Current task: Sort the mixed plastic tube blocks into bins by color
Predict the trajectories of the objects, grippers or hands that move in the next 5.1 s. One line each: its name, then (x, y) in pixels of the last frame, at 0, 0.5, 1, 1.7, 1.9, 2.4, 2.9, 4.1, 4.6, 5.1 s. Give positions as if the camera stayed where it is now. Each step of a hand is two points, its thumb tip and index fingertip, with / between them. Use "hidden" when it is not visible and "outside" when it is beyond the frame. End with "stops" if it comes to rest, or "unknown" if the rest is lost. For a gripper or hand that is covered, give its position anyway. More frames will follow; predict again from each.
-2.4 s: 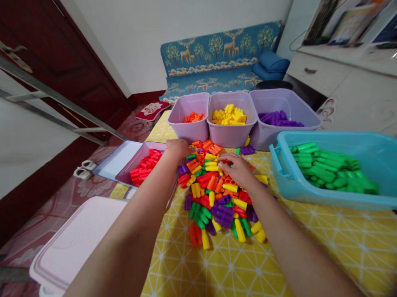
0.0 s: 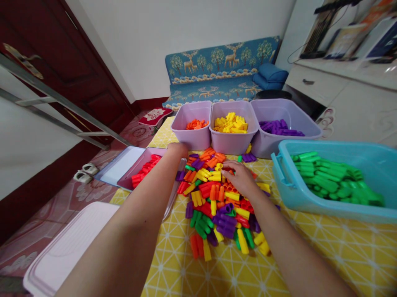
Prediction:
yellow tube block: (215, 176) (215, 176) (215, 176) (215, 176) (215, 176) (215, 176) (215, 176) (213, 172) (211, 174) (231, 109)
left hand: (188, 159)/(187, 152) (188, 157)/(187, 153) (190, 154)/(192, 152) (213, 166)/(214, 158) (214, 170)/(216, 165) (212, 170)/(215, 168) (212, 171)/(215, 169) (219, 180)/(217, 168) (212, 178)/(216, 168) (216, 176)/(216, 169)
right hand: (223, 171)/(221, 169) (223, 171)/(221, 168) (223, 171)/(221, 169) (230, 166)/(225, 163) (242, 160)/(238, 153) (244, 161)/(244, 162) (243, 160)/(246, 161) (221, 175)/(218, 166) (224, 177)/(211, 169) (236, 132)/(235, 126)

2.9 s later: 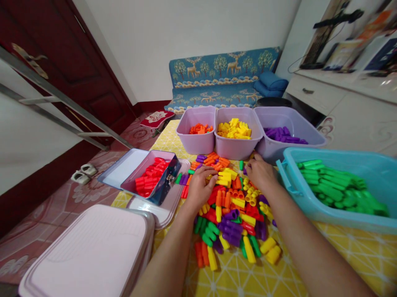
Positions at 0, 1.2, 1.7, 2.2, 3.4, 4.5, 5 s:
yellow tube block: (223, 181) (221, 178) (219, 180) (244, 118) hidden hidden hidden
orange tube block: hidden hidden hidden hidden hidden (234, 171) (225, 174)
left hand: (216, 176)/(219, 174) (224, 185)/(222, 173) (217, 183)/(221, 173) (221, 182)/(221, 175) (217, 178)/(218, 181) (223, 184)/(221, 173) (211, 167)/(210, 163)
right hand: (247, 166)/(249, 167) (226, 181)/(222, 171) (229, 182)/(217, 174) (243, 138)/(241, 132) (228, 163)/(226, 158) (227, 171)/(225, 172) (228, 175)/(225, 169)

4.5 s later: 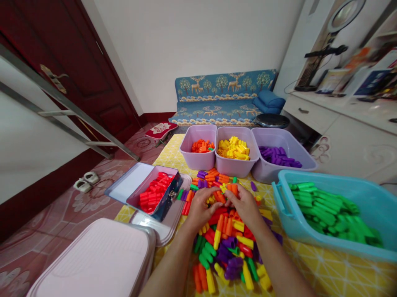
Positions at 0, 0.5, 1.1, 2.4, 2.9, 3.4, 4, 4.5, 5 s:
orange tube block: (233, 190) (224, 192) (223, 192) (204, 159) hidden hidden hidden hidden hidden
orange tube block: hidden (212, 185) (203, 147) hidden hidden hidden hidden hidden hidden
bunch of red tube blocks: (218, 215) (218, 215) (218, 215) (218, 215) (218, 215) (218, 215) (218, 215) (216, 212) (222, 194)
left hand: (222, 202)/(221, 191) (211, 186)/(211, 182) (209, 148)/(204, 140) (204, 164)/(208, 156) (208, 165)/(215, 157) (229, 186)/(232, 181) (218, 191)/(224, 189) (209, 193)/(214, 187) (221, 196)/(223, 188)
right hand: (225, 190)/(224, 190) (227, 193)/(224, 187) (226, 193)/(224, 190) (228, 194)/(225, 189) (228, 194)/(225, 191) (232, 191)/(229, 187) (229, 193)/(227, 192) (224, 214)/(215, 204) (223, 197)/(223, 188)

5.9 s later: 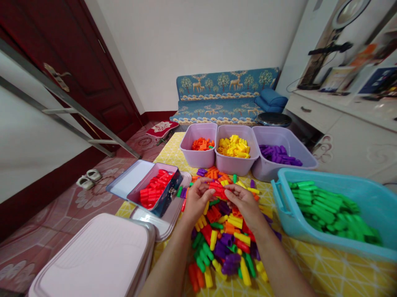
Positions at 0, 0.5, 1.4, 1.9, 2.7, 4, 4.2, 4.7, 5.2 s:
red tube block: hidden hidden (221, 207) (222, 188) (163, 175) hidden hidden hidden hidden
bunch of yellow tube blocks: hidden hidden hidden hidden (222, 196) (223, 192) (229, 191) (229, 190) (235, 180)
left hand: (216, 190)/(212, 181) (213, 187)/(211, 177) (203, 180)/(203, 175) (219, 191)/(220, 182) (162, 178)/(170, 168) (214, 189)/(216, 185) (210, 203)/(208, 196) (211, 198)/(214, 181) (220, 192)/(216, 180)
right hand: (225, 190)/(223, 189) (221, 194)/(220, 186) (227, 211)/(219, 202) (223, 192)/(225, 189) (233, 185)/(230, 184) (226, 191)/(230, 188) (231, 189)/(231, 184) (232, 188)/(232, 184) (238, 179)/(238, 174)

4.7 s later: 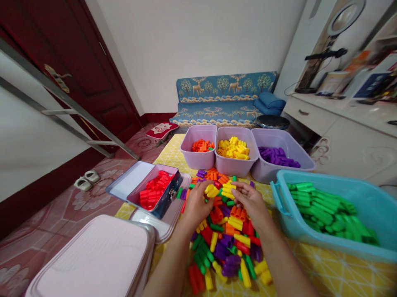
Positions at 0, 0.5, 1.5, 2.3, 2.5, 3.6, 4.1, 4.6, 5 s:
bunch of yellow tube blocks: (228, 191) (234, 181) hidden hidden hidden hidden hidden hidden hidden
left hand: (211, 199)/(214, 183) (219, 193)/(216, 181) (215, 189)/(214, 182) (207, 187)/(210, 184) (207, 186)/(209, 184) (210, 186)/(211, 184) (209, 186)/(211, 185) (211, 187)/(211, 181) (217, 192)/(215, 181)
right hand: (232, 189)/(232, 185) (238, 180)/(238, 175) (224, 197)/(220, 197) (231, 203)/(221, 196) (224, 208)/(217, 194) (241, 188)/(241, 178) (243, 213)/(247, 197) (228, 191)/(220, 185) (238, 197)/(234, 186)

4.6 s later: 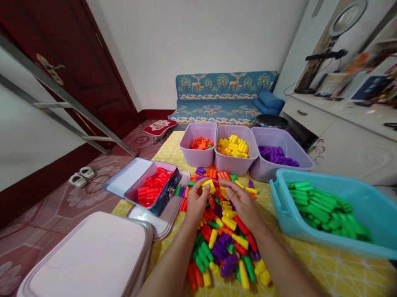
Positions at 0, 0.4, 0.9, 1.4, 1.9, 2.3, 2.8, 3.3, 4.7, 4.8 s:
joined yellow tube blocks: (209, 186) (212, 187) (214, 188) (215, 189) (217, 192) (215, 193) (216, 195) hidden hidden hidden
purple tube block: hidden (237, 190) (247, 179) hidden hidden hidden hidden hidden hidden hidden
left hand: (210, 184)/(210, 179) (216, 189)/(214, 179) (217, 191)/(216, 180) (219, 193)/(216, 180) (222, 201)/(222, 181) (219, 201)/(222, 181) (215, 204)/(226, 188) (217, 204)/(229, 188) (222, 200)/(227, 197) (224, 200)/(226, 198)
right hand: (227, 188)/(219, 182) (237, 195)/(233, 184) (243, 183)/(241, 176) (235, 196)/(234, 190) (228, 200)/(227, 190) (229, 201)/(224, 195) (232, 204)/(224, 199) (232, 201)/(224, 193) (233, 201)/(229, 194) (232, 199)/(230, 194)

